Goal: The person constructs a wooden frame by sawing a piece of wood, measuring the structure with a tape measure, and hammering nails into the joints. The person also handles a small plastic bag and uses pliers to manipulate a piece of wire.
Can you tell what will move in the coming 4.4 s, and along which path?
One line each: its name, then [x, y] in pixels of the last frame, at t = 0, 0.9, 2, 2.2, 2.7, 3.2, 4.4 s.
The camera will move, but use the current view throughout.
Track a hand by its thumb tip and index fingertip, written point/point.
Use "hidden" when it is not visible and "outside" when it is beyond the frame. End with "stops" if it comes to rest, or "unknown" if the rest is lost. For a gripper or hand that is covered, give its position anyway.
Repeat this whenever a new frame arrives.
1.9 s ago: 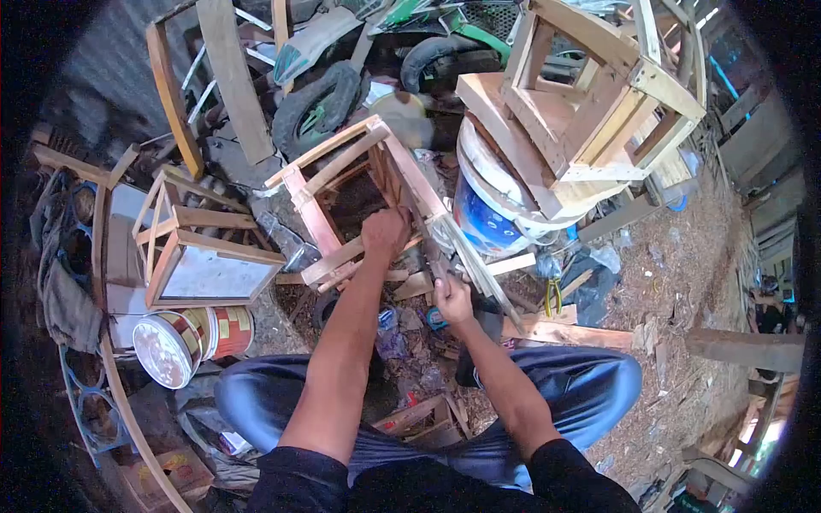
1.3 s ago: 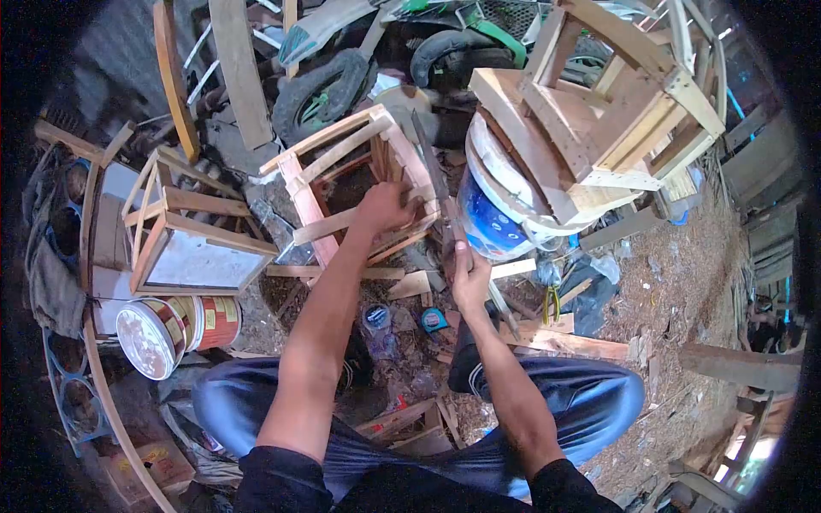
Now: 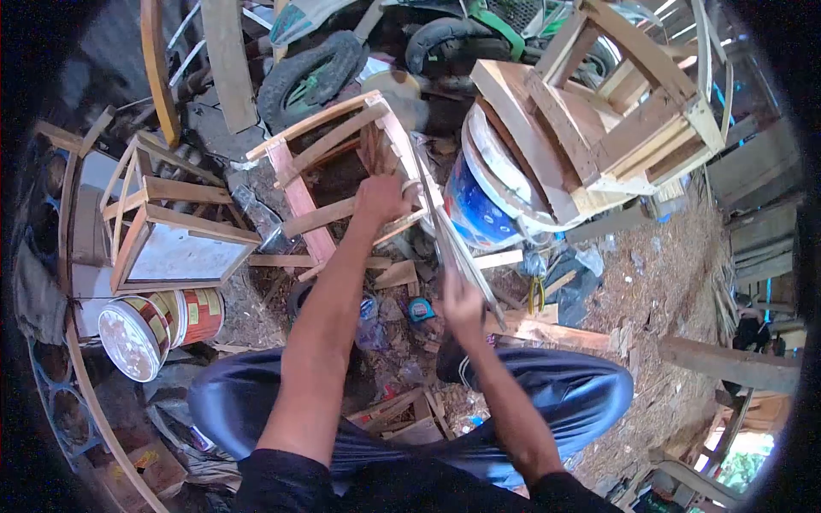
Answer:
hand saw: [436, 224] [444, 242] [440, 192] [447, 220] [449, 249] [441, 197] [479, 218]
left hand: [419, 188]/[395, 190] [413, 175]/[393, 172] [429, 207]/[402, 197] [434, 207]/[405, 196] [427, 200]/[401, 194] [426, 187]/[397, 184] [428, 190]/[405, 185]
right hand: [454, 269]/[448, 263] [463, 302]/[460, 309] [463, 245]/[453, 265] [460, 269]/[453, 288] [462, 303]/[457, 318] [465, 244]/[465, 256] [495, 257]/[493, 268]

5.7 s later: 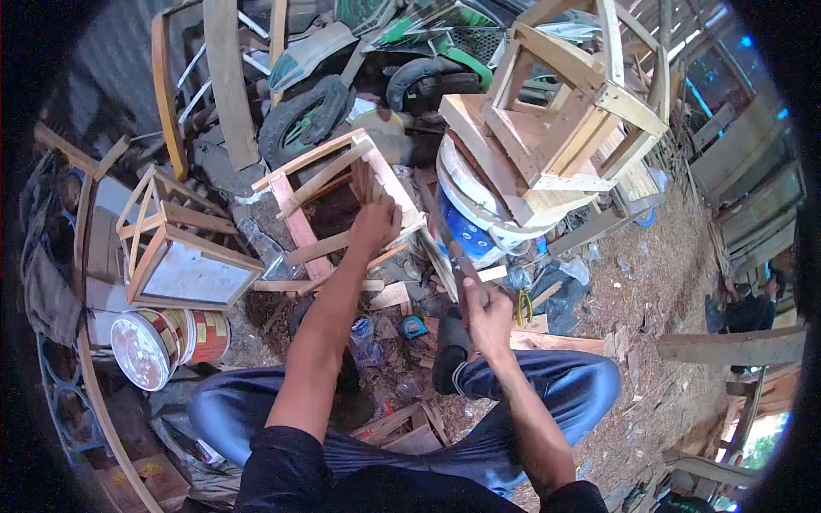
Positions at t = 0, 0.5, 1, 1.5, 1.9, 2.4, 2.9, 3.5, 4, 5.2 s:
hand saw: [448, 240] [451, 240] [442, 225] [435, 215] [422, 177] [430, 213] [444, 250] [446, 247] [437, 268] [432, 246]
flat wooden slat: [343, 241] [356, 233] [352, 222] [344, 224] [349, 223] [342, 225] [343, 225] [345, 231] stops
left hand: [397, 208]/[389, 209] [415, 228]/[414, 213] [410, 212]/[405, 197] [401, 186]/[391, 167] [401, 185]/[389, 160] [409, 203]/[401, 190] [386, 215]/[388, 204] [398, 232]/[401, 214] [411, 219]/[392, 213] [417, 217]/[391, 225]
right hand: [468, 281]/[470, 297] [465, 273]/[464, 293] [459, 261]/[459, 280] [466, 250]/[468, 268] [446, 196]/[463, 223] [458, 239]/[464, 255] [456, 288]/[458, 293] [463, 297]/[465, 309] [442, 313]/[447, 315] [431, 262]/[433, 267]

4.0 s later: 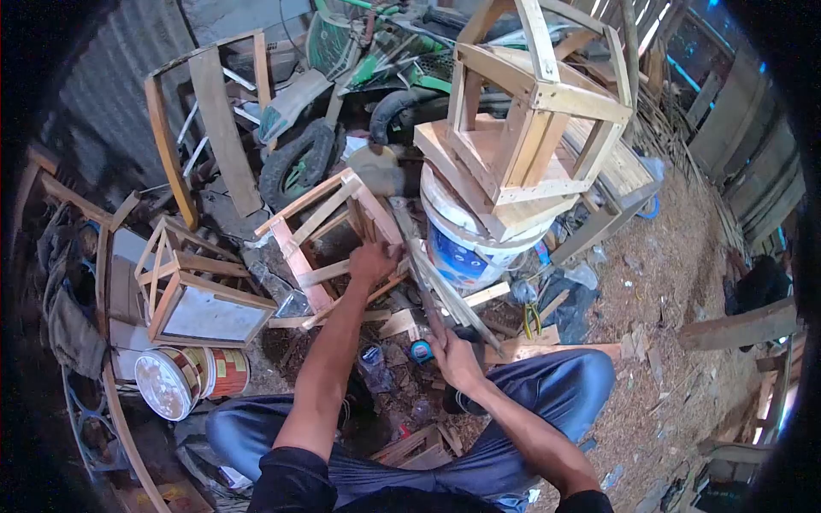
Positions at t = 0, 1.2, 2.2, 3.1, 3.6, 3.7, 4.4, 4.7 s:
hand saw: [423, 292] [420, 272] [413, 256] [425, 282] [422, 262] [428, 266] [409, 255] [415, 262]
left hand: [401, 248]/[384, 245] [407, 246]/[385, 256] [406, 244]/[383, 257] [396, 235]/[380, 247] [387, 246]/[378, 242] [384, 245]/[381, 238] [401, 250]/[383, 253] [406, 248]/[384, 254]
right hand: [431, 334]/[440, 336] [419, 287]/[424, 292] [423, 292]/[427, 293] [439, 321]/[449, 334] [451, 303]/[458, 310] [455, 302]/[462, 311] [429, 295]/[436, 303] [427, 297]/[432, 301]

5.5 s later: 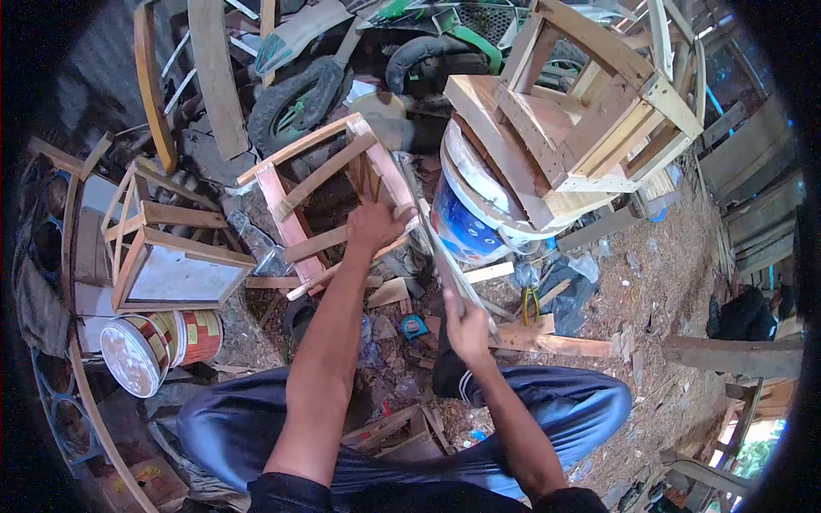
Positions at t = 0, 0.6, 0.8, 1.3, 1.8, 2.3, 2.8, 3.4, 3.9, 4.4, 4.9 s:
hand saw: [434, 244] [445, 260] [421, 210] [454, 247] [447, 256] [465, 256] [465, 248] [456, 206] [447, 201] [446, 212] [450, 230]
flat wooden slat: [340, 236] [337, 231] [338, 232] [347, 239] [326, 253] [345, 240] stops
left hand: [415, 212]/[387, 213] [411, 201]/[382, 209] [415, 204]/[384, 211] [412, 206]/[385, 212] [381, 210]/[363, 229] [405, 201]/[385, 189] [400, 189]/[375, 164] [410, 185]/[376, 181] [402, 189]/[378, 205] [388, 180]/[375, 207] [399, 182]/[379, 209]
right hand: [450, 293]/[453, 299] [466, 309]/[465, 305] [440, 262]/[447, 265] [478, 291]/[484, 305] [473, 305]/[480, 310] [484, 297]/[488, 306] [494, 295]/[500, 310] [480, 222]/[494, 258] [478, 198]/[495, 232] [458, 220]/[469, 236] [456, 254]/[461, 273]

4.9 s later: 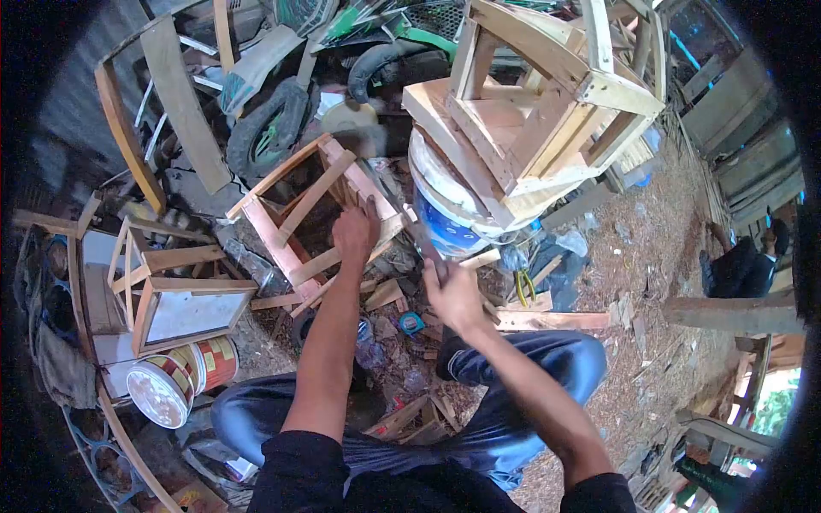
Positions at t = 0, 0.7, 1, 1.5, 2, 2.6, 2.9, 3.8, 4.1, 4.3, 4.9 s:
hand saw: [422, 240] [408, 227] [398, 212] [400, 219] [410, 212] [384, 213] [407, 224] [373, 156] [401, 214] [411, 235] [414, 247]
flat wooden slat: [333, 255] [335, 256] [329, 253] [326, 244] [327, 244] [327, 245] [328, 244] [337, 239] [326, 245] [321, 249] [313, 241]
left hand: [373, 197]/[360, 222] [374, 199]/[366, 224] [369, 192]/[361, 218] [376, 189]/[353, 205] [368, 194]/[343, 181] [370, 194]/[353, 175] [371, 194]/[354, 173] [381, 194]/[367, 173] [373, 199]/[361, 179] [378, 203]/[362, 183] [376, 220]/[365, 206]
right hand: [429, 262]/[438, 276] [430, 242]/[445, 260] [430, 217]/[447, 239] [429, 255]/[438, 271] [451, 244]/[457, 259] [404, 225]/[430, 237] [437, 240]/[457, 259] [374, 154]/[392, 167] [415, 202]/[436, 224] [436, 273]/[442, 279] [427, 298]/[434, 310]

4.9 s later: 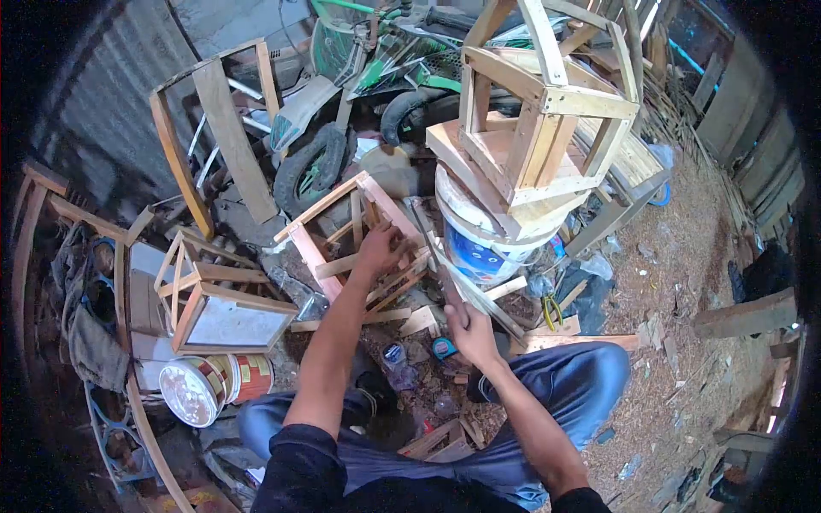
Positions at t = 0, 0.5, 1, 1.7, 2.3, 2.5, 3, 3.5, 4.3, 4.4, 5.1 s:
hand saw: [439, 263] [437, 286] [442, 285] [437, 246] [426, 229] [427, 230] [431, 226] [423, 231] [424, 237] [425, 240] [430, 256]
left hand: [407, 243]/[398, 232] [412, 237]/[384, 217] [406, 227]/[383, 204] [408, 250]/[407, 239] [410, 236]/[403, 223] [413, 236]/[403, 225] [414, 231]/[405, 224] [413, 230]/[401, 226] [417, 231]/[405, 228] stops
right hand: [450, 307]/[458, 321] [442, 323]/[452, 327] [445, 314]/[452, 320] [454, 276]/[453, 290] [451, 268]/[452, 288] [447, 271]/[446, 283] [445, 263]/[448, 282] [442, 266]/[447, 284] [441, 270]/[449, 283] [442, 272]/[452, 287] [439, 286]/[450, 299]

